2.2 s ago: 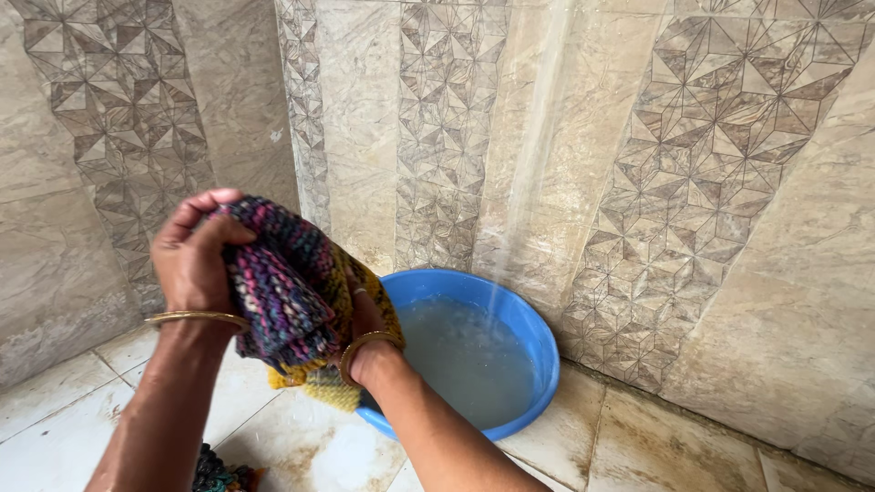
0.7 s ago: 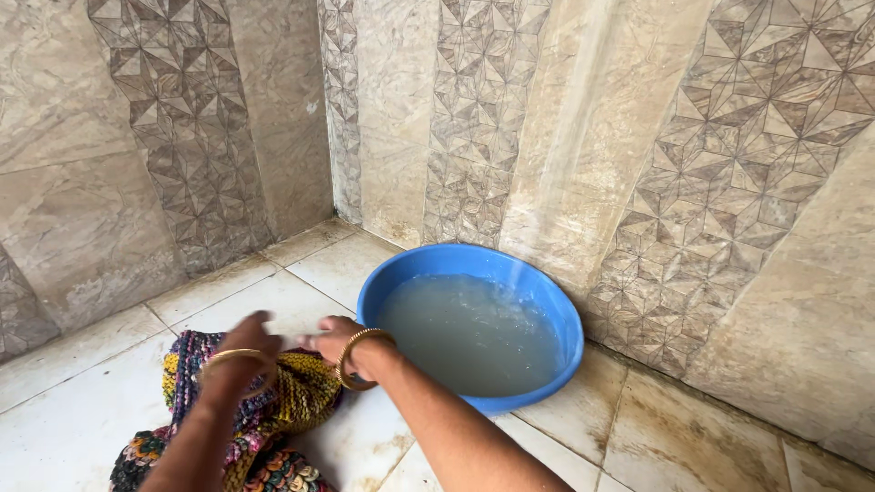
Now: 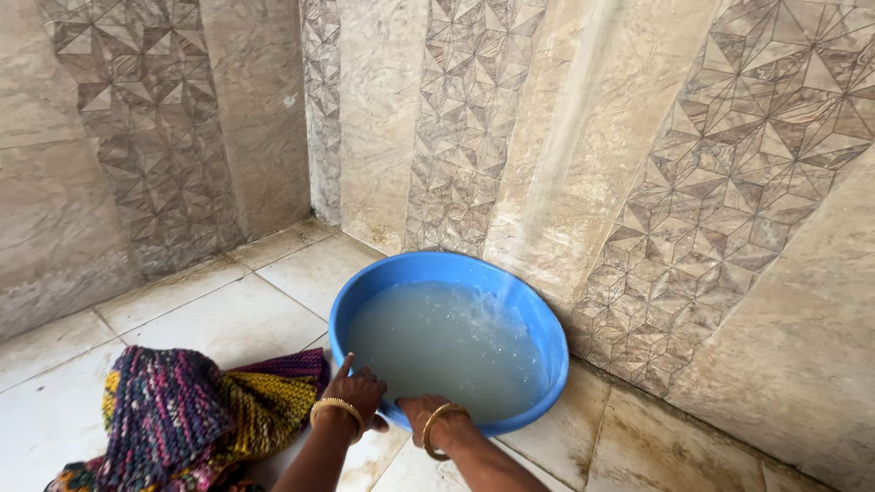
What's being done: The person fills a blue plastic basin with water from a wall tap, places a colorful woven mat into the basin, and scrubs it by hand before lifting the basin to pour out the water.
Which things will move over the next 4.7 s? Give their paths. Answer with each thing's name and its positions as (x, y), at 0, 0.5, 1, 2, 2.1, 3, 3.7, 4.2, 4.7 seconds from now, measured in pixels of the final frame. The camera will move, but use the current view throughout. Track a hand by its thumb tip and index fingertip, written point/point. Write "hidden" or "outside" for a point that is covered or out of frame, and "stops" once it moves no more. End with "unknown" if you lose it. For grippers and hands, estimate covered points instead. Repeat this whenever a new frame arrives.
blue plastic basin: (448, 342) (451, 347) (454, 361) (449, 359) (447, 359) (458, 348) (476, 364) (482, 371) (479, 373)
left hand: (384, 432)/(381, 387) (395, 432)/(384, 408) (411, 411)/(394, 379) (404, 364)/(374, 355) (405, 364)/(376, 352) (422, 298)/(398, 286) (438, 251)/(419, 244) (430, 232)/(412, 234) (408, 232)/(390, 241)
right hand: (425, 426)/(408, 414) (436, 433)/(419, 420) (448, 410)/(421, 394) (427, 357)/(418, 347) (428, 358)/(417, 347) (450, 288)/(439, 280) (460, 245)/(453, 245) (468, 216)/(460, 216) (476, 222)/(455, 210)

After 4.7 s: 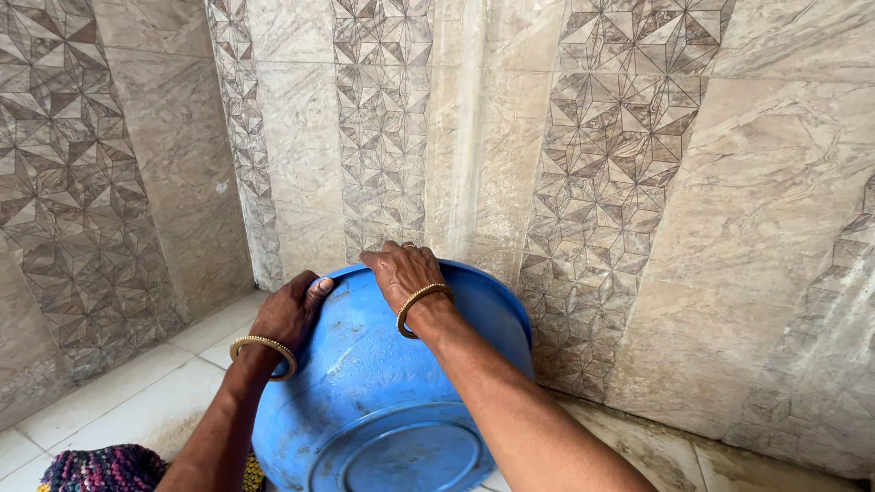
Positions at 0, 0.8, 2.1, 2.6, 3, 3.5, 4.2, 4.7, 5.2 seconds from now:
blue plastic basin: (391, 383) (395, 383) (396, 385) (404, 397) (406, 383) stops
left hand: (328, 279)/(318, 289) (330, 283)/(323, 294) (384, 429)/(372, 410) (400, 489)/(397, 466) (419, 457)/(410, 446) (428, 354)/(422, 336) (387, 334)/(388, 331) (376, 307)/(376, 305) (396, 278)/(398, 272)
right hand: (382, 263)/(366, 256) (383, 271)/(363, 259) (429, 420)/(416, 404) (463, 480)/(439, 458) (447, 457)/(432, 428) (437, 357)/(427, 333) (402, 344)/(400, 341) (401, 328)/(390, 300) (432, 292)/(409, 268)

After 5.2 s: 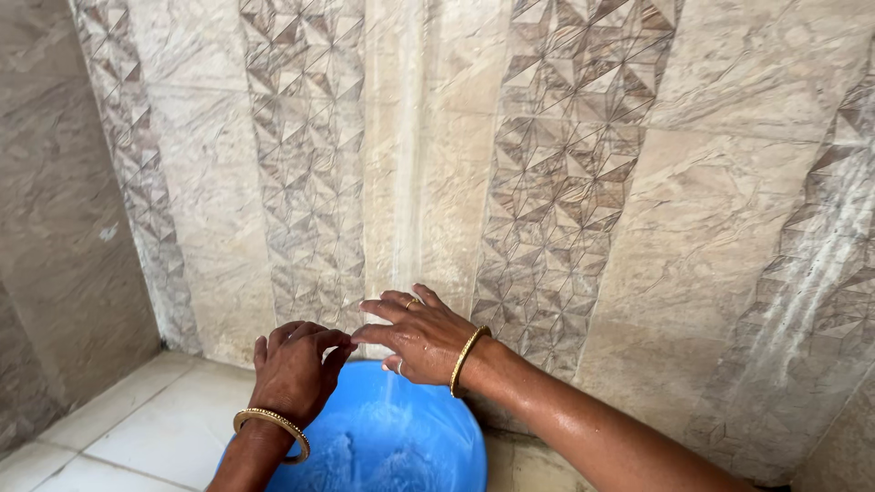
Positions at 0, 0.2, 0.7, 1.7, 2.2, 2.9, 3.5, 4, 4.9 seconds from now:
left hand: (344, 352)/(345, 342) (364, 323)/(361, 315) (403, 215)/(396, 211) (427, 69)/(429, 42) (430, 40)/outside (391, 19)/outside outside outside outside
right hand: (389, 370)/(359, 341) (405, 342)/(376, 312) (430, 245)/(415, 213) (480, 106)/(446, 64) (503, 67)/(474, 24) (468, 38)/outside (465, 17)/outside outside outside

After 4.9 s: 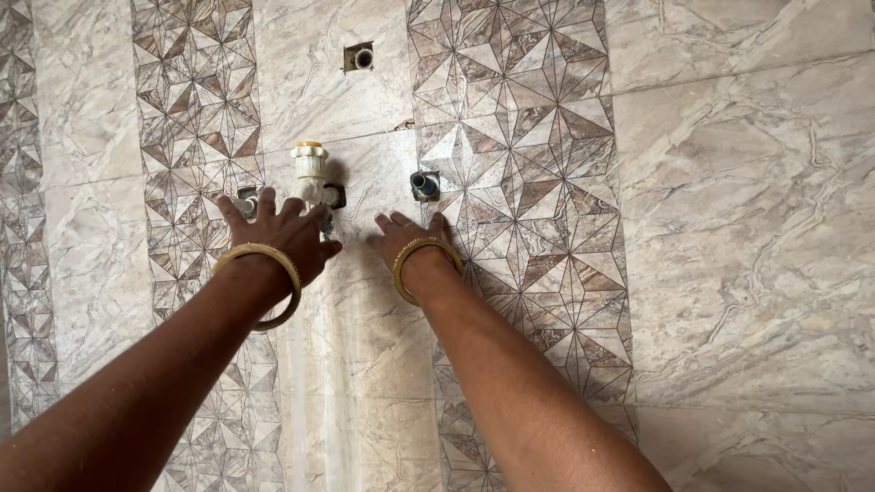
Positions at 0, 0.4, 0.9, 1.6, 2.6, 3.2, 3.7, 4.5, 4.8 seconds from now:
left hand: (336, 247)/(321, 214) (324, 220)/(312, 182) (299, 222)/(293, 193) (319, 202)/(301, 200) (323, 165)/(316, 151) (339, 156)/(312, 156) (335, 155)/(315, 165) (341, 162)/(314, 142) (341, 160)/(304, 138)
right hand: (416, 281)/(370, 237) (407, 262)/(374, 229) (394, 256)/(364, 237) (405, 270)/(361, 244) (411, 263)/(362, 226) (416, 269)/(354, 220) (410, 266)/(353, 218) stops

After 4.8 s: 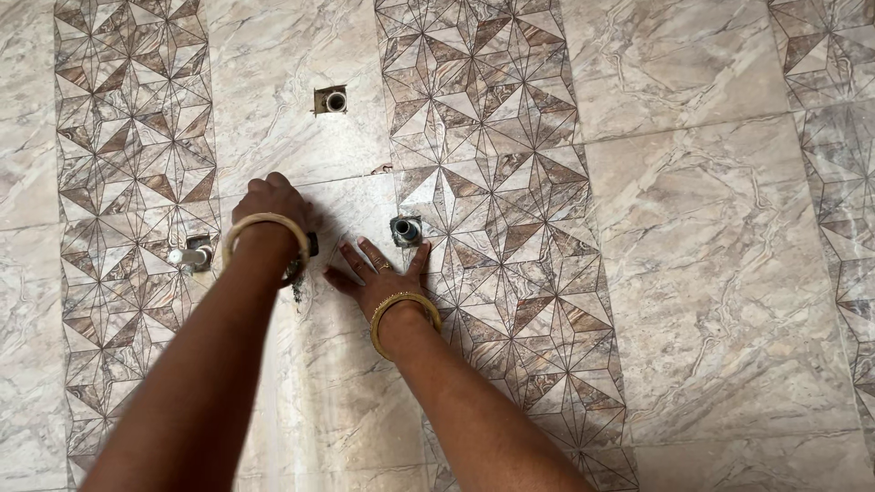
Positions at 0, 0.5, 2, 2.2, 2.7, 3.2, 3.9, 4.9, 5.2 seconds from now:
white tap knob with orange cap: (278, 200) (273, 197) (290, 204) (284, 208) (286, 206) (292, 211) (295, 208) (283, 208) (285, 208)
left hand: (311, 215)/(270, 193) (302, 202)/(274, 200) (315, 250)/(298, 207) (312, 253)/(293, 208) (314, 252)/(295, 207) (312, 254)/(291, 221) (293, 229)/(290, 226) (285, 214)/(290, 214) (302, 213)/(287, 225)
right hand: (395, 322)/(324, 272) (393, 324)/(318, 271) (313, 247)/(309, 200) (314, 249)/(304, 198) (315, 247)/(304, 196) (310, 244)/(308, 205) (304, 224)/(302, 217) (281, 228)/(288, 228) (287, 236)/(283, 229)

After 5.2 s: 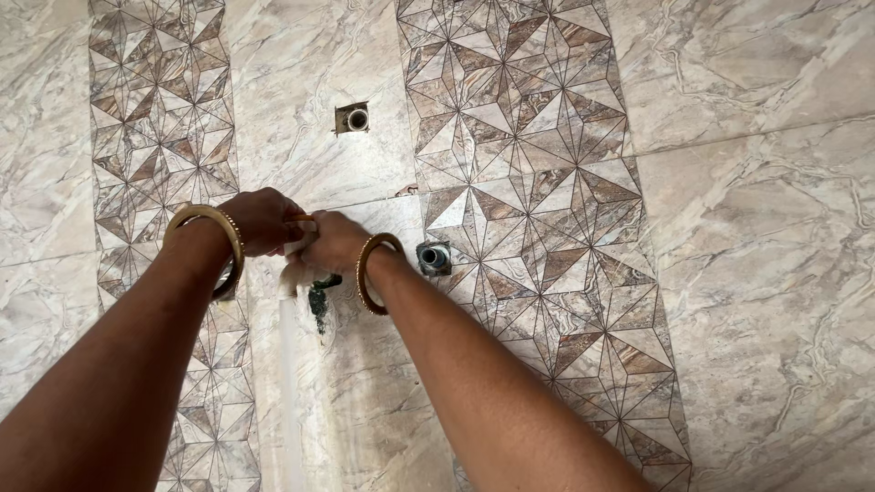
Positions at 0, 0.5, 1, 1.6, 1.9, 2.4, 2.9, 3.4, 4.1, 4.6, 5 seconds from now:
left hand: (317, 229)/(302, 241) (317, 224)/(298, 244) (329, 217)/(311, 228) (325, 234)/(304, 231) (325, 231)/(310, 220) (325, 228)/(297, 221) (319, 216)/(295, 211) (321, 222)/(292, 212) (320, 218)/(300, 209) stops
right hand: (302, 253)/(299, 244) (306, 239)/(315, 230) (318, 225)/(313, 230) (309, 232)/(315, 226) (305, 230)/(327, 218) (319, 226)/(313, 223) (309, 224)/(311, 222) (312, 233)/(321, 220) (316, 222)/(315, 216) (307, 228)/(304, 228) (311, 218)/(309, 219)

